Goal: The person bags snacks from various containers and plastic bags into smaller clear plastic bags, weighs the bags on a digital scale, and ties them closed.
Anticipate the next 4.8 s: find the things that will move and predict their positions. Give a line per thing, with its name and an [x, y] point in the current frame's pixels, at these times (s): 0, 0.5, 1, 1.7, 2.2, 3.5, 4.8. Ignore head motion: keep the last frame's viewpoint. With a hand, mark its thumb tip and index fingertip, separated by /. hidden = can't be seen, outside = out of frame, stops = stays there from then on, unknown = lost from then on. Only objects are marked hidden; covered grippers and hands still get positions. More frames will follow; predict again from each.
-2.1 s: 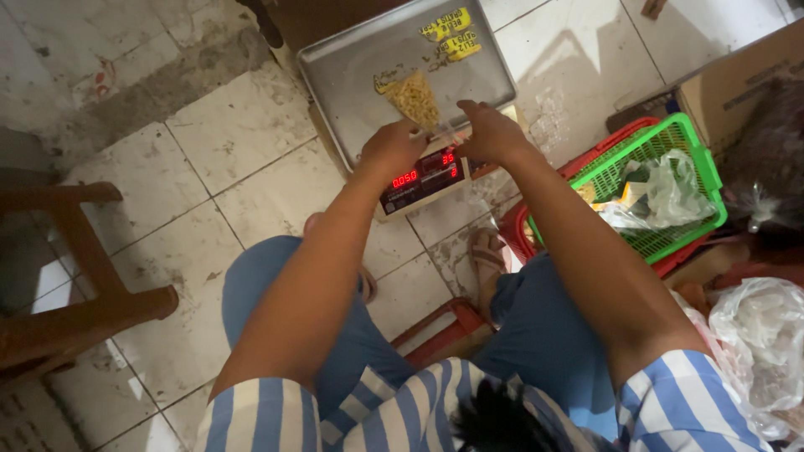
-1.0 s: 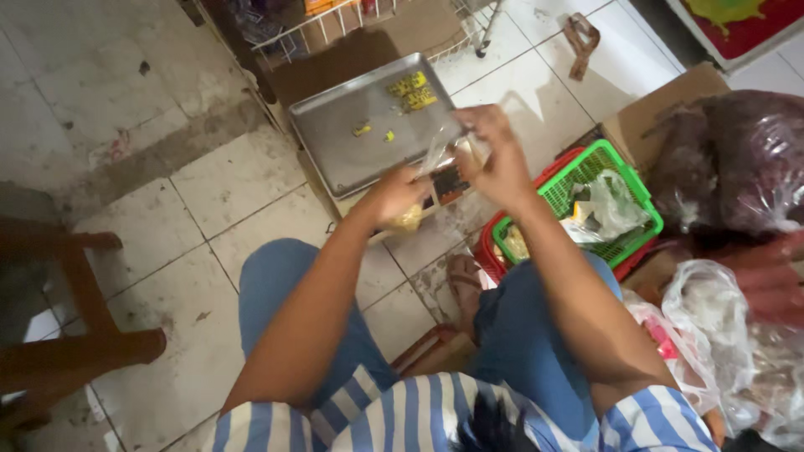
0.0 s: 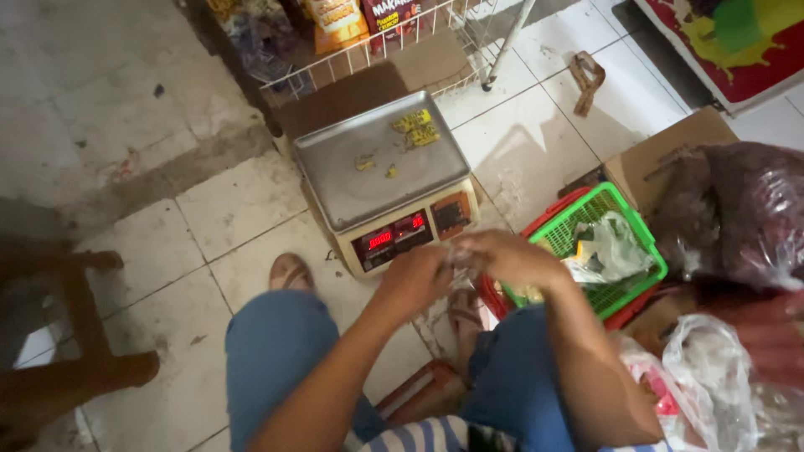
small clear bag of yellow snacks: [457, 262] [459, 210] [479, 233] [475, 244] [472, 299] [471, 275] [472, 288]
left hand: [451, 269]/[449, 265] [450, 227]/[454, 217] [475, 234]/[469, 237] [477, 238]/[474, 230] [484, 278]/[493, 275] [478, 282]/[481, 269] [472, 278]/[476, 269]
right hand: [469, 262]/[454, 252] [465, 227]/[466, 227] [487, 217]/[485, 230] [506, 259]/[503, 252] [489, 279]/[486, 273] [476, 280]/[479, 275] [488, 286]/[489, 276]

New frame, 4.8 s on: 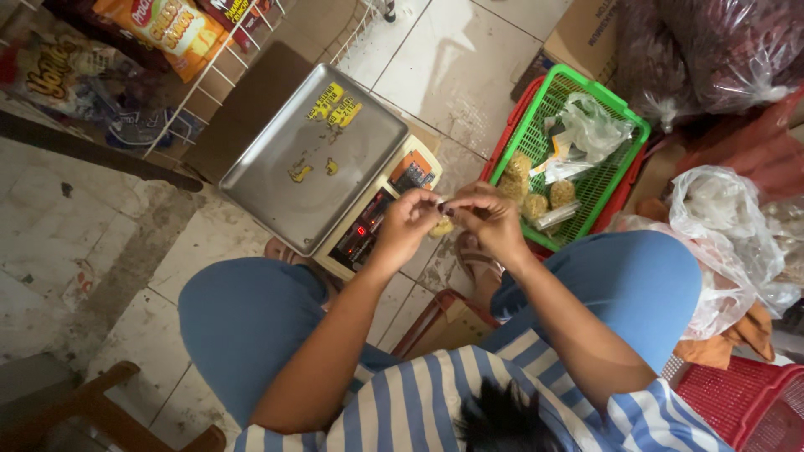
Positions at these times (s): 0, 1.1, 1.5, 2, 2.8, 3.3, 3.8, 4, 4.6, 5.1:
small clear bag of yellow snacks: [441, 223] [442, 245] [431, 236] [430, 223] [460, 219] [513, 160] stops
small clear bag of yellow snacks: [513, 186] [513, 186] [513, 186] [513, 186] [513, 186] [513, 186] [515, 188] [453, 203] [301, 178] [304, 185]
left hand: [438, 213]/[438, 202] [436, 218]/[436, 217] [429, 213]/[428, 211] [440, 216]/[439, 209] [471, 224]/[465, 207] [443, 209]/[443, 201] [431, 210]/[430, 198] [442, 200]/[434, 175] [354, 191]/[327, 171] [328, 230]/[309, 211]
right hand: [453, 214]/[449, 205] [450, 218]/[451, 212] [444, 225]/[444, 216] [442, 220]/[448, 210] [499, 184]/[499, 185] [510, 186]/[515, 180] [517, 171]/[523, 170] [476, 158]/[476, 162] [351, 184]/[347, 173] [354, 202]/[347, 192]

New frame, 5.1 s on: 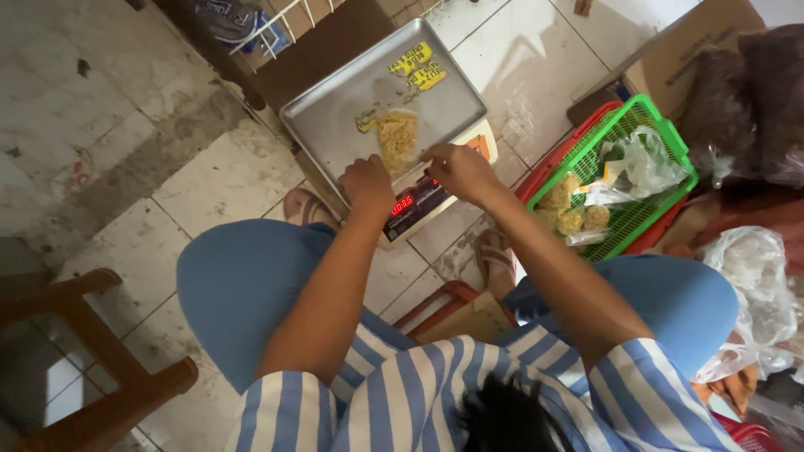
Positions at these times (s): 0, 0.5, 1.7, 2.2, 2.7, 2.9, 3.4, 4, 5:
small clear bag of yellow snacks: [396, 138] [411, 139] [761, 302] [783, 308] [770, 312] [756, 317] [736, 335] [719, 339] [779, 236]
handful of yellow snacks: hidden hidden hidden [671, 321] [711, 335] [744, 343] [754, 346] [740, 343] hidden
left hand: [387, 191]/[373, 166] [422, 165]/[422, 156] [733, 277]/[727, 277] [762, 278]/[751, 281] [761, 289]/[752, 289] [757, 290]/[751, 286] [741, 321]/[742, 316] [717, 322]/[722, 319] [743, 201]/[747, 197]
right hand: [431, 173]/[426, 160] [430, 168]/[432, 157] [679, 315]/[690, 308] [672, 321]/[676, 309] [728, 330]/[714, 318] [765, 334]/[744, 324] [775, 338]/[756, 327] [762, 341]/[745, 330] outside

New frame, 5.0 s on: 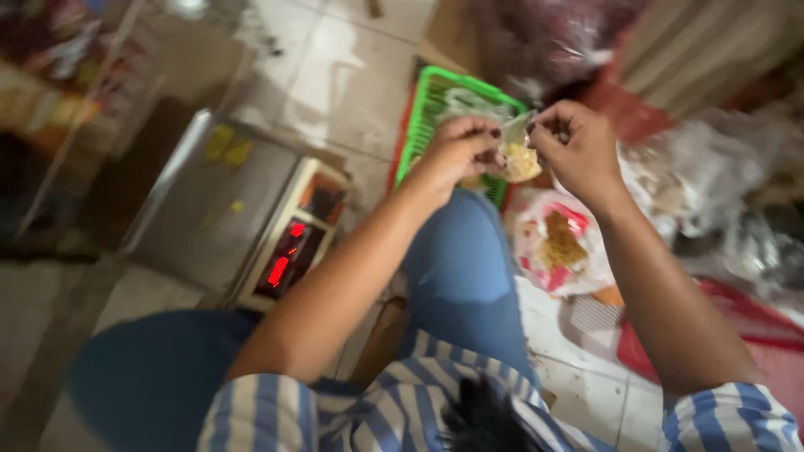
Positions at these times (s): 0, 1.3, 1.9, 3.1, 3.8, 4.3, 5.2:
small clear bag of yellow snacks: [516, 156] [213, 231] [216, 224] [341, 265] [317, 273] [312, 209] [340, 259]
left hand: [492, 138]/[497, 132] [235, 250]/[204, 239] [252, 275]/[236, 261] [360, 245]/[361, 240] [338, 264]/[336, 268] [302, 205]/[296, 198] [328, 247]/[329, 240]
right hand: [537, 133]/[536, 130] [259, 224]/[253, 216] [264, 272]/[236, 227] [351, 199]/[347, 195] [350, 248]/[349, 256] [336, 212]/[335, 218] [343, 237]/[341, 240]

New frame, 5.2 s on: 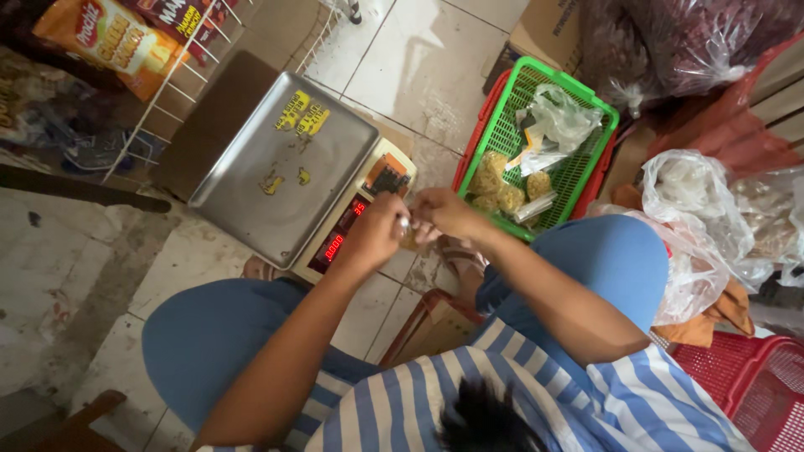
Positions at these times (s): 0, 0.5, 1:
small clear bag of yellow snacks: [410, 235] [393, 209] [406, 218]
left hand: [401, 221]/[403, 214] [395, 200]/[389, 186] [401, 211]/[397, 200]
right hand: [415, 213]/[413, 215] [404, 209]/[402, 197] [412, 207]/[412, 201]

